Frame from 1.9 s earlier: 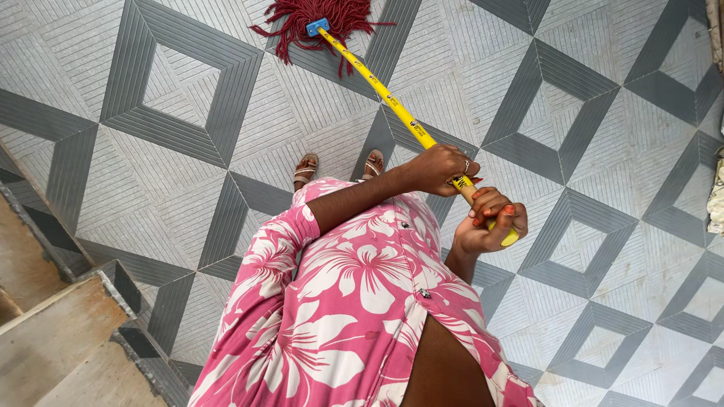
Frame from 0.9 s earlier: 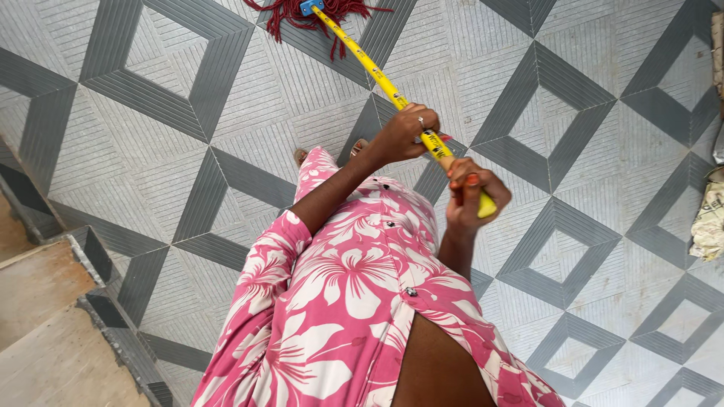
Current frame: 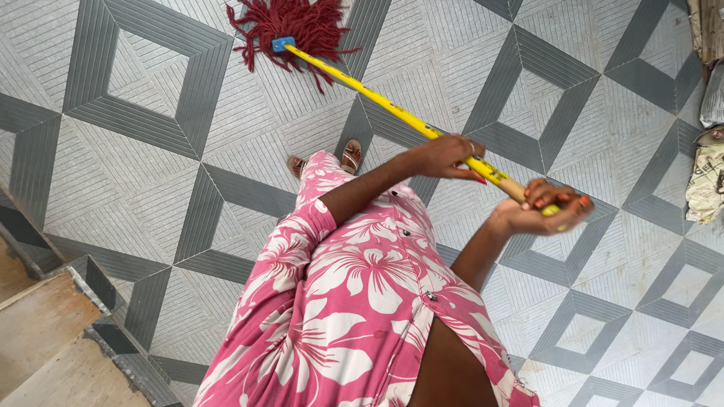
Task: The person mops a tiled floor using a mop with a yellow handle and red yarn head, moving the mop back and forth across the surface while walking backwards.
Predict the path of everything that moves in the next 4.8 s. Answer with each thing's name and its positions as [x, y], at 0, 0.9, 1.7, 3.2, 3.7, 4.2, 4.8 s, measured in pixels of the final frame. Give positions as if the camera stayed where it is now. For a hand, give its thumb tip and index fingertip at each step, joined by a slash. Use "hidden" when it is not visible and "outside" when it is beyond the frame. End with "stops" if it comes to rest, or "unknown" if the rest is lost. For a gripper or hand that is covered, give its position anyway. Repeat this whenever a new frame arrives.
yellow-handled mop with red yarn head: [371, 95] [301, 68] [369, 113] [198, 106] [165, 29] outside outside
left hand: [480, 184]/[474, 164] [357, 144]/[342, 89] [481, 195]/[493, 174] [297, 194]/[251, 169] [220, 92]/[202, 72] [227, 99]/[212, 66] [193, 66]/[193, 20]
right hand: [586, 203]/[563, 201] [365, 130]/[362, 132] [605, 216]/[583, 210] [204, 253]/[215, 244] [127, 134]/[149, 139] [165, 124]/[174, 122] [136, 56]/[140, 62]

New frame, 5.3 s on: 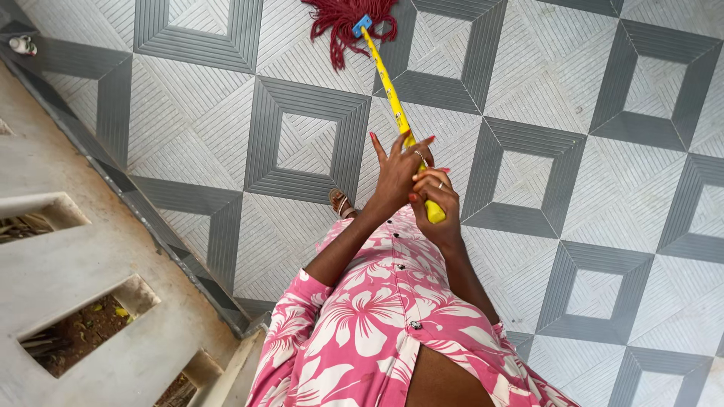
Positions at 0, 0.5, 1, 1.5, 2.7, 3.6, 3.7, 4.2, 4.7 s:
yellow-handled mop with red yarn head: [389, 88] [372, 100] [366, 94] [370, 101] [386, 100] [388, 97] [386, 96] [391, 93] [378, 95]
left hand: [435, 174]/[429, 163] [419, 167]/[406, 171] [405, 160]/[394, 165] [413, 169]/[404, 168] [411, 180]/[415, 173] [408, 168]/[416, 159] [406, 167]/[413, 159] [403, 171]/[415, 163] [395, 148]/[395, 137]
right hand: [408, 193]/[416, 200] [377, 204]/[391, 209] [368, 195]/[384, 200] [378, 197]/[390, 205] [375, 205]/[385, 211] [653, 177]/[633, 38] [670, 183]/[646, 38] outside/[674, 47] [455, 185]/[434, 152]

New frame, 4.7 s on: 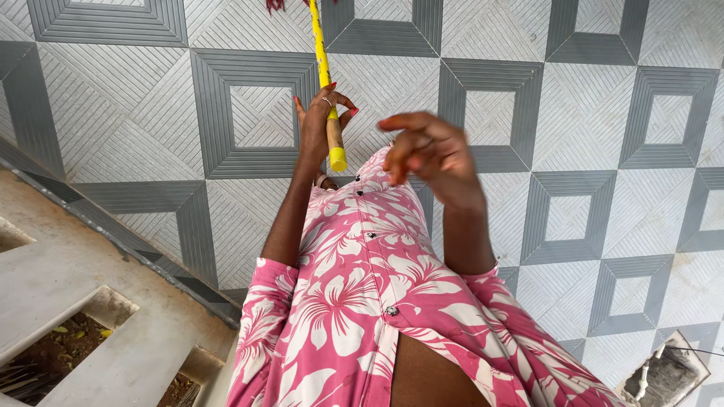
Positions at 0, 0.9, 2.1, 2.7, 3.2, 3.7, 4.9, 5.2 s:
yellow-handled mop with red yarn head: [321, 57] [320, 75] [317, 56] [320, 62] [314, 47] [307, 55] [315, 51] [317, 51]
left hand: [351, 116]/[349, 103] [390, 153]/[376, 156] [380, 120]/[368, 124] [368, 171]/[364, 136] [367, 143]/[363, 113] [353, 150]/[348, 120] [360, 148]/[357, 116] [364, 143]/[363, 119]
right hand: [411, 161]/[383, 123] [363, 217]/[368, 208] [380, 158]/[370, 156] [350, 211]/[346, 209] [365, 171]/[355, 170] [334, 186]/[326, 184] [350, 180]/[340, 177] [353, 166]/[350, 162]

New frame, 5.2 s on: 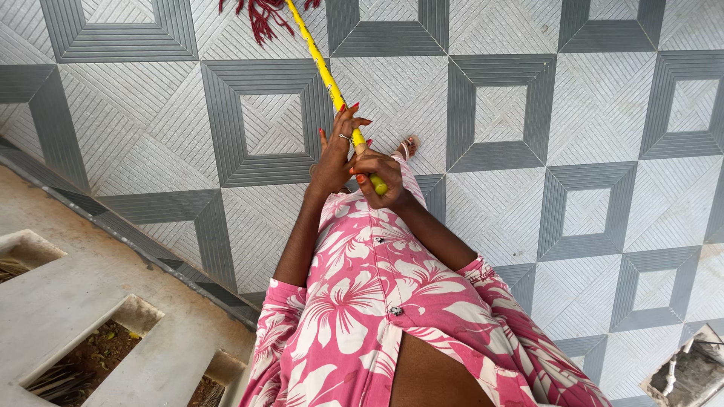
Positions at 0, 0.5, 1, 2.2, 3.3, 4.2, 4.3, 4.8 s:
yellow-handled mop with red yarn head: [319, 61] [316, 67] [313, 74] [312, 82] [309, 104] [296, 95] [303, 98] [290, 76]
left hand: [370, 148]/[368, 125] [369, 158]/[365, 133] [381, 169]/[373, 140] [370, 151]/[357, 160] [416, 140]/[406, 150] [384, 158]/[368, 138] [401, 162]/[384, 146] [376, 139]/[363, 128]
right hand: [358, 174]/[355, 170] [353, 185]/[348, 184] [369, 201]/[368, 206] [357, 218]/[360, 215] [432, 181]/[425, 187] [365, 200]/[365, 201] [380, 206]/[380, 206] [361, 175]/[359, 179]

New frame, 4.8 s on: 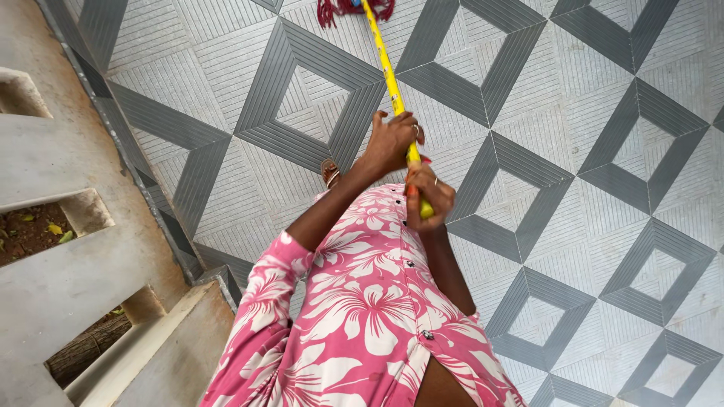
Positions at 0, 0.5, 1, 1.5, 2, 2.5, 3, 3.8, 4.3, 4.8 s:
yellow-handled mop with red yarn head: [387, 68] [379, 63] [403, 98] [399, 61] [410, 89] [393, 70] [409, 102] [408, 85] [401, 95] [381, 106]
left hand: [423, 161]/[416, 146] [399, 146]/[388, 142] [422, 187]/[412, 180] [414, 134]/[408, 130] [409, 178]/[409, 169] [394, 140]/[394, 135] [415, 181]/[412, 175] [410, 170]/[408, 163] [412, 173]/[407, 167] [417, 175]/[411, 169]
right hand: [413, 187]/[409, 190] [362, 195]/[372, 196] [386, 254]/[399, 253] [396, 177]/[397, 179] [380, 236]/[376, 229] [370, 194]/[368, 189] [390, 250]/[388, 245] [388, 232]/[386, 229] [385, 240]/[383, 237] [390, 239]/[385, 234]

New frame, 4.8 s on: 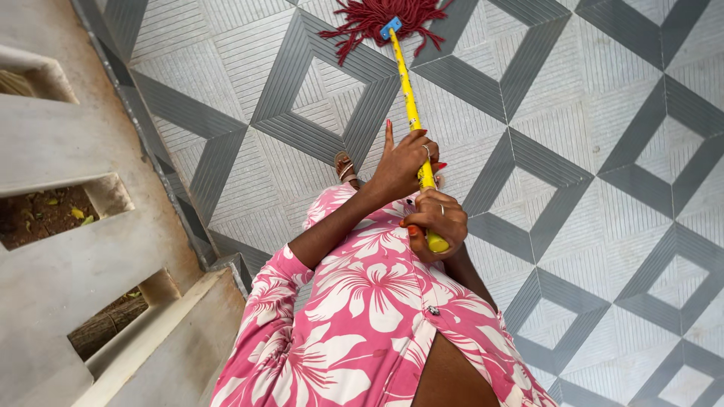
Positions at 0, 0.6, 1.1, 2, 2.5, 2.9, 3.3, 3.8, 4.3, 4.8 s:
yellow-handled mop with red yarn head: [408, 96] [418, 77] [429, 72] [405, 90] [413, 66] [416, 111] [438, 51] [436, 94] [441, 90] [447, 81]
left hand: [438, 169]/[432, 162] [432, 159]/[433, 149] [432, 166]/[431, 145] [437, 154]/[428, 160] [434, 149]/[424, 147] [452, 192]/[440, 188] [449, 125]/[441, 124] [441, 176]/[427, 173] [441, 169]/[425, 167] [438, 166]/[427, 164]
right hand: [412, 227]/[408, 220] [409, 207]/[409, 204] [395, 201]/[393, 196] [410, 199]/[406, 199] [400, 176]/[398, 174] [419, 232]/[417, 228] [415, 151]/[413, 151] [405, 218]/[405, 214] [403, 204]/[403, 203] [401, 206]/[401, 203]

